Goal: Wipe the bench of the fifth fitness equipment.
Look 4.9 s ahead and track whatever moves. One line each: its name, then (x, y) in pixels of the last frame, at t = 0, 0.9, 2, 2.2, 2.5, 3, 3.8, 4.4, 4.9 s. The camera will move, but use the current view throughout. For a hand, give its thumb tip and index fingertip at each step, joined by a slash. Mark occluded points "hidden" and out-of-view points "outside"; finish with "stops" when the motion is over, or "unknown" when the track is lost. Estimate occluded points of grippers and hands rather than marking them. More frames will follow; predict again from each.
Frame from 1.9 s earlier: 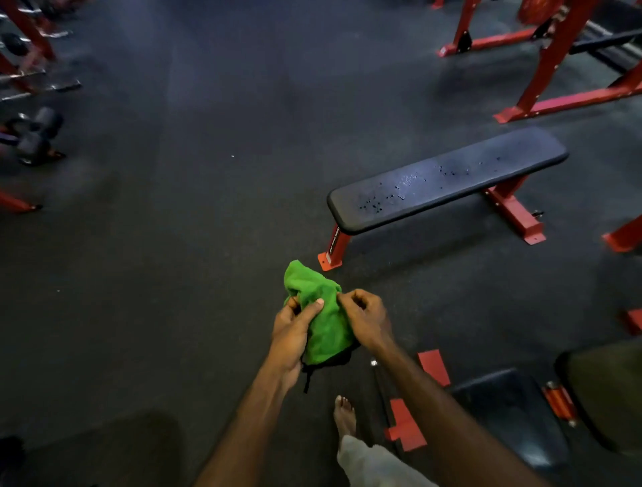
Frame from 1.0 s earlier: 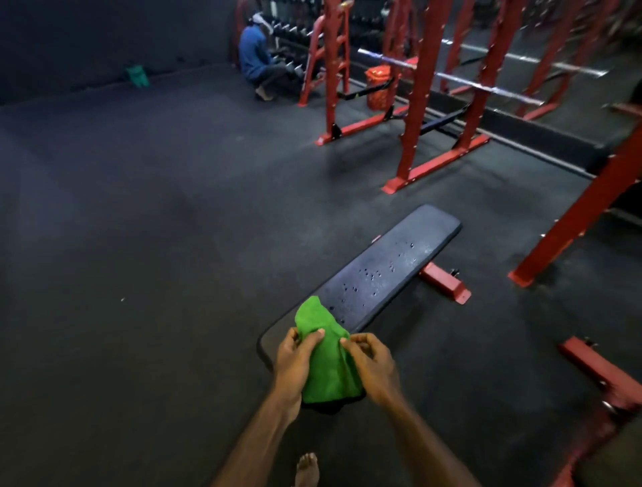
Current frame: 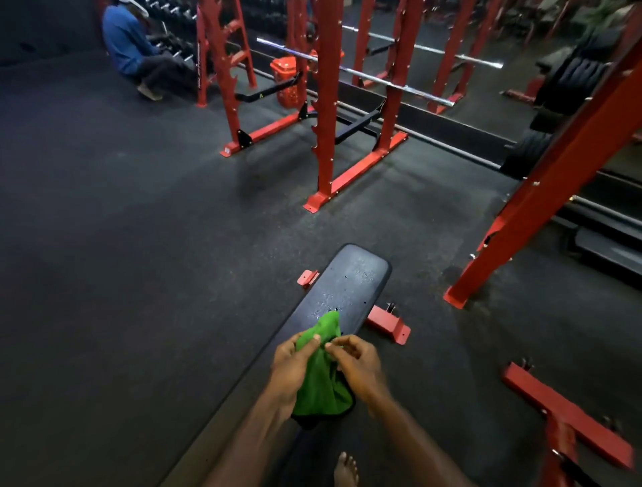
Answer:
green microfiber cloth: (322, 370) (357, 247) (373, 265) (371, 265) (363, 273) (358, 270) (348, 260) (351, 255) (353, 268)
left hand: (321, 341)/(319, 339) (354, 239)/(356, 241) (344, 283)/(328, 279) stops
right hand: (325, 349)/(329, 353) (355, 253)/(357, 227) (361, 274)/(358, 262) (359, 276)/(353, 264) (351, 284)/(344, 271) (354, 285)/(340, 273) (343, 272)/(332, 263) (338, 262)/(335, 252) (350, 282)/(337, 271)

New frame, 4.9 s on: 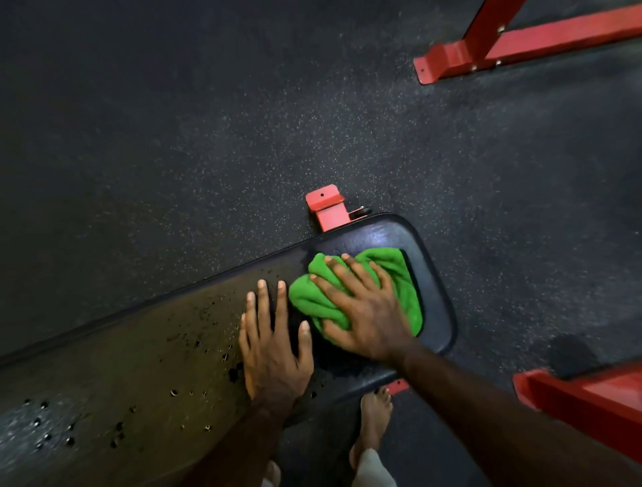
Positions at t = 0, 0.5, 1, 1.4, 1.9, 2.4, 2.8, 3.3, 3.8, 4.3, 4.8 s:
green microfiber cloth: (359, 294) (389, 291) (412, 321) (411, 334) (381, 346) (395, 343) (413, 331) (430, 278) (383, 273) (344, 278) (344, 269)
right hand: (325, 320)/(317, 275) (357, 303)/(364, 259) (375, 319)/(411, 287) (384, 326)/(432, 314) (342, 346)/(390, 313) (362, 351)/(411, 315) (381, 338)/(419, 300) (411, 272)/(449, 257) (340, 269)/(369, 229) (314, 299)/(312, 249) (318, 276)/(327, 231)

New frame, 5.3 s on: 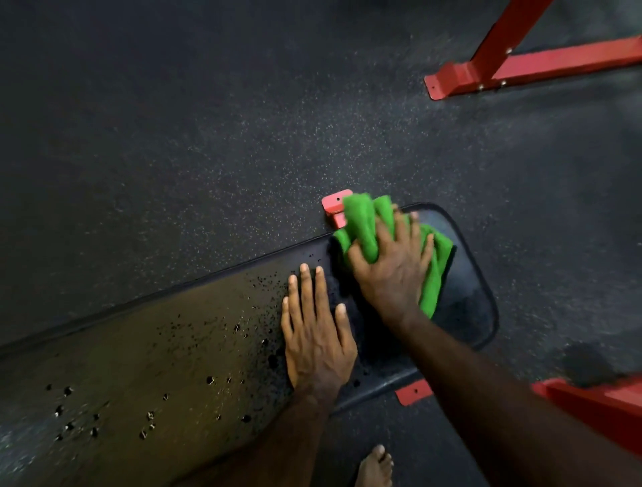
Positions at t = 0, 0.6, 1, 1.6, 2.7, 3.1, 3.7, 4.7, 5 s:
green microfiber cloth: (391, 251) (426, 239) (436, 267) (438, 305) (420, 318) (398, 289) (389, 257) (289, 287) (317, 257)
left hand: (337, 307)/(313, 273) (347, 306)/(316, 272) (348, 308)/(316, 274) (349, 308)/(315, 273) (349, 308)/(316, 273) (338, 312)/(314, 273) (279, 322)/(254, 291) (208, 349)/(173, 317) (209, 349)/(173, 317)
right hand: (352, 249)/(372, 218) (400, 239)/(422, 204) (408, 262)/(441, 235) (405, 321)/(433, 277) (390, 332)/(415, 288) (370, 306)/(375, 258) (359, 254)/(383, 223) (254, 291)/(272, 253) (278, 253)/(303, 237)

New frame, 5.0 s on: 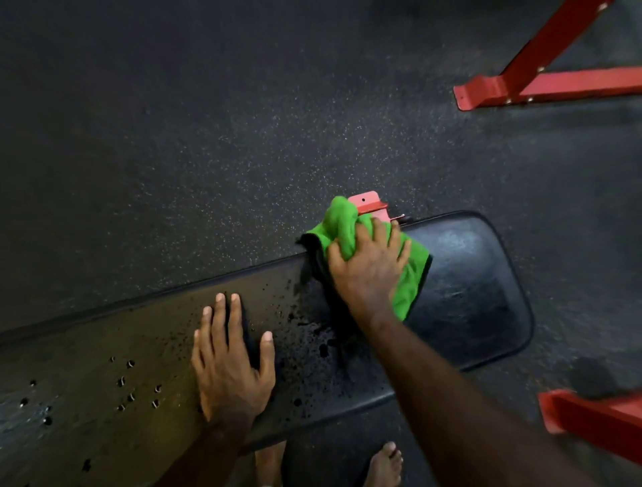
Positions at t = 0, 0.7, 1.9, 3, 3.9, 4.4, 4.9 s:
green microfiber cloth: (368, 254) (362, 262) (376, 265) (357, 342) (378, 339) (396, 353) (351, 364)
right hand: (332, 248)/(354, 234) (341, 263)/(360, 235) (350, 260)/(383, 240) (335, 357)/(361, 313) (358, 352)/(408, 352) (369, 356)/(406, 363) (326, 371)/(363, 364)

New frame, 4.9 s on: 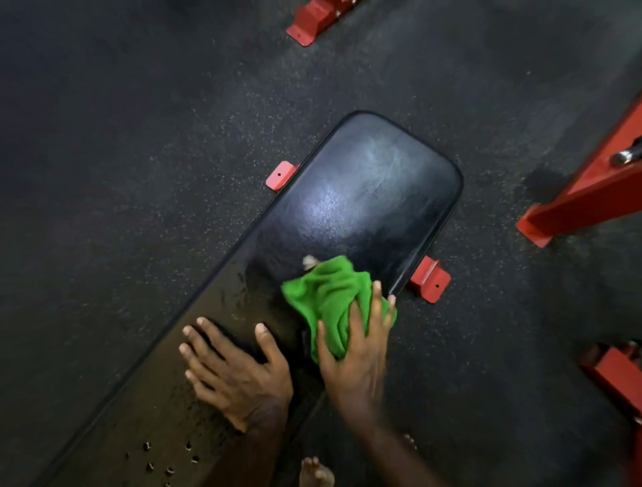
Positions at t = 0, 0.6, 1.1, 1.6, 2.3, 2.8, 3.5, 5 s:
green microfiber cloth: (338, 301) (367, 251) (343, 246) (284, 290) (245, 255) (239, 252) (240, 283) (216, 297)
left hand: (255, 330)/(200, 329) (255, 330)/(201, 328) (255, 330)/(199, 327) (252, 335)/(200, 329) (248, 338)/(202, 328) (247, 336)/(202, 327) (245, 341)/(202, 328) (162, 418)/(121, 393)
right hand: (322, 322)/(349, 294) (351, 267)/(372, 229) (316, 267)/(330, 223) (261, 317)/(237, 285) (203, 272)/(210, 254) (214, 278)/(215, 258) (218, 313)/(206, 284) (186, 318)/(194, 282)

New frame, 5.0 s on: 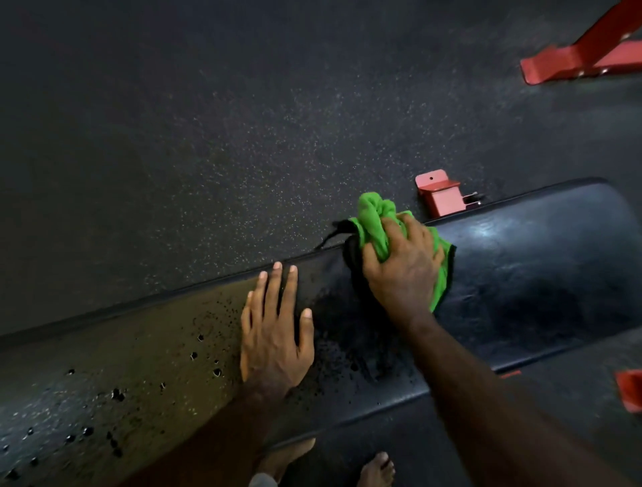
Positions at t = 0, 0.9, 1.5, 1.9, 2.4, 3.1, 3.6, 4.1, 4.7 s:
green microfiber cloth: (398, 251) (345, 266) (397, 277) (385, 308) (377, 337) (361, 362) (400, 358) (432, 366) (368, 397)
left hand: (304, 310)/(288, 270) (303, 312)/(287, 273) (305, 311)/(287, 270) (305, 312)/(286, 270) (306, 313)/(288, 270) (311, 315)/(289, 271) (318, 314)/(291, 272) stops
right hand: (368, 250)/(383, 226) (316, 282)/(321, 252) (364, 283)/(386, 252) (353, 318)/(377, 282) (350, 360)/(361, 315) (320, 362)/(358, 332) (372, 365)/(420, 361) (421, 358)/(471, 369) (341, 384)/(398, 398)

